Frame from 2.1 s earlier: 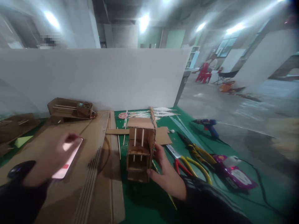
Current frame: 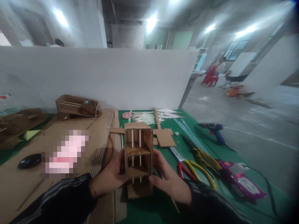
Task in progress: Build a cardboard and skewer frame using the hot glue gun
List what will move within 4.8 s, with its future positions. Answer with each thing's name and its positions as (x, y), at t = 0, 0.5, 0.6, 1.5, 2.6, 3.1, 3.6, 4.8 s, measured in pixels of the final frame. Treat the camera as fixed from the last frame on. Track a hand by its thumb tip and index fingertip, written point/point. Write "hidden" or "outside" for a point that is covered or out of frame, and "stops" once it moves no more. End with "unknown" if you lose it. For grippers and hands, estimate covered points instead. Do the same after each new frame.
left hand: (139, 179)/(138, 150) (139, 180)/(138, 149) (139, 179)/(138, 149) (134, 176)/(132, 155) (132, 167)/(135, 171) (138, 171)/(143, 170) (138, 171)/(144, 170) (138, 173)/(144, 174)
right hand: (150, 176)/(147, 148) (150, 176)/(147, 148) (149, 176)/(147, 148) (140, 173)/(141, 153) (143, 175)/(147, 148) (143, 175)/(147, 148) (144, 175)/(146, 148) (144, 190)/(145, 147)

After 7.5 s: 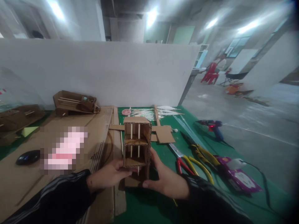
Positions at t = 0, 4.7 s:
three-tier cardboard and skewer frame: (137, 152) (141, 159)
blue hot glue gun: (214, 126) outside
left hand: (136, 173)/(142, 170) (127, 183)/(139, 178)
right hand: (142, 186)/(145, 142) outside/(159, 217)

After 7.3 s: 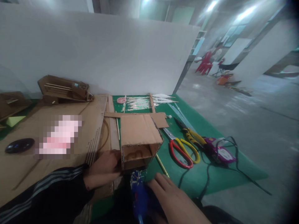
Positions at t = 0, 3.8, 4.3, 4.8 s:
blue hot glue gun: (139, 195) (140, 194) (142, 192) (155, 184)
right hand: (161, 210)/(146, 192) (160, 208)/(148, 194) (160, 205)/(150, 195) (162, 194)/(154, 181)

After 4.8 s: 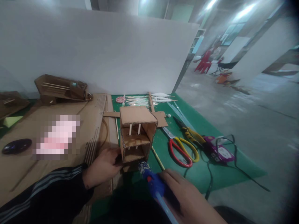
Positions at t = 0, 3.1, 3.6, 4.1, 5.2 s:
three-tier cardboard and skewer frame: (136, 138) hidden (127, 134) (127, 134) (141, 133)
blue hot glue gun: (154, 183) hidden hidden (165, 155) (168, 156)

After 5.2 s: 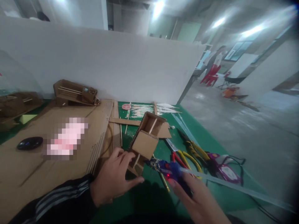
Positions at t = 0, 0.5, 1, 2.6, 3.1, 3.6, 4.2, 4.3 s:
three-tier cardboard and skewer frame: (144, 143) (141, 145) (139, 146) hidden (137, 140) (132, 138) (134, 139) (135, 139)
blue hot glue gun: (171, 170) (168, 177) (164, 182) (153, 191) (152, 186) (166, 186) (156, 161) (156, 159)
left hand: (143, 179)/(133, 158) (140, 176)/(136, 161) (139, 175)/(124, 136) unknown
right hand: (169, 176)/(170, 182) (169, 186)/(166, 181) (167, 189)/(162, 181) (164, 205)/(152, 186) (158, 197)/(148, 178) (171, 195)/(161, 184) (161, 166)/(155, 172) (160, 164)/(156, 171)

